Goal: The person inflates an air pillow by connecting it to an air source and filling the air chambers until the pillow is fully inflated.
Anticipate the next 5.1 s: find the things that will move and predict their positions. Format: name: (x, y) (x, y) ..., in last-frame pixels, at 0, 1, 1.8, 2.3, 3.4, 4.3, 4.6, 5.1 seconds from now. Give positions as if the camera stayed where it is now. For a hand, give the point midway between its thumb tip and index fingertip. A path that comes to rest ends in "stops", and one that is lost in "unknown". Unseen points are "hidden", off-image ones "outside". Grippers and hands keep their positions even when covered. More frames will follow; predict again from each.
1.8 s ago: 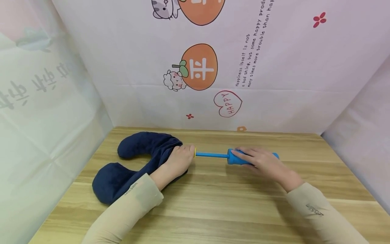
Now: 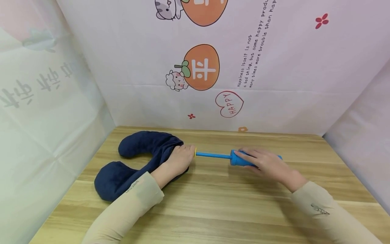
blue hand air pump: (239, 159) (209, 159) (242, 158) (239, 159) (216, 159) (244, 157) (233, 156) (208, 156)
right hand: (243, 160) (211, 161) (248, 160) (243, 160) (218, 161) (248, 157) (237, 157) (211, 158)

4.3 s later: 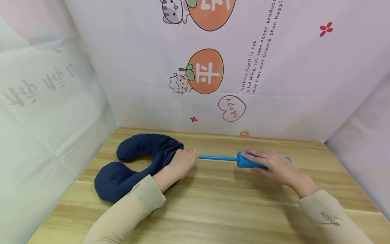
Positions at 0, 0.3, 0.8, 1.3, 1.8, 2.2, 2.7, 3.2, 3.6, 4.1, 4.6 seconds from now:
blue hand air pump: (246, 161) (236, 160) (211, 159) (221, 159) (243, 158) (242, 158) (217, 158) (210, 157) (230, 157) (247, 157) (227, 158)
right hand: (251, 161) (239, 161) (213, 161) (223, 160) (248, 160) (246, 159) (218, 158) (213, 159) (234, 158) (252, 159) (230, 160)

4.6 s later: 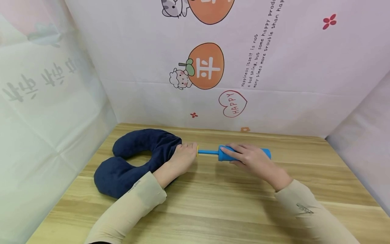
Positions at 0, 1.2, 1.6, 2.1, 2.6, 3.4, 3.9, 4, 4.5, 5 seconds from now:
blue hand air pump: (227, 155) (237, 154) (239, 157) (217, 155) (212, 155) (244, 156) (226, 155) (222, 154) (208, 153) (228, 153)
right hand: (230, 156) (240, 156) (243, 158) (220, 156) (214, 156) (249, 157) (229, 157) (224, 156) (210, 156) (232, 155)

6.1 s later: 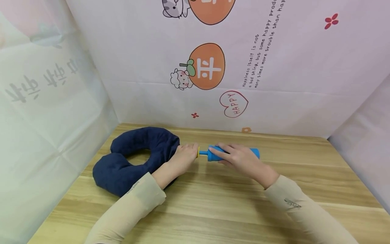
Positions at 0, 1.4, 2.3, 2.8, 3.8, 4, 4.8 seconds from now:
blue hand air pump: (217, 155) (248, 156) (213, 155) (219, 155) (238, 156) (230, 154) (212, 154)
right hand: (218, 156) (253, 158) (215, 158) (220, 157) (242, 158) (233, 156) (214, 157)

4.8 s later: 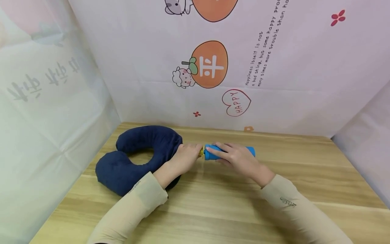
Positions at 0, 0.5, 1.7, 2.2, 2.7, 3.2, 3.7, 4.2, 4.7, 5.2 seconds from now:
blue hand air pump: (214, 153) (235, 151) (229, 155) (210, 152) (221, 151) (242, 151) (241, 151) (218, 152) (213, 151) (234, 151)
right hand: (217, 156) (238, 153) (231, 157) (212, 157) (223, 155) (247, 155) (244, 154) (218, 156) (214, 155) (236, 154)

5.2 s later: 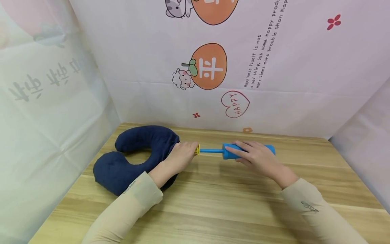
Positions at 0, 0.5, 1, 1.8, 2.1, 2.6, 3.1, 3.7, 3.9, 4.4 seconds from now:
blue hand air pump: (232, 152) (245, 152) (224, 152) (215, 151) (231, 152) (246, 153) (224, 152) (208, 153) (214, 152) (239, 152)
right hand: (235, 154) (248, 155) (225, 155) (215, 154) (233, 154) (250, 156) (225, 155) (210, 156) (216, 156) (242, 156)

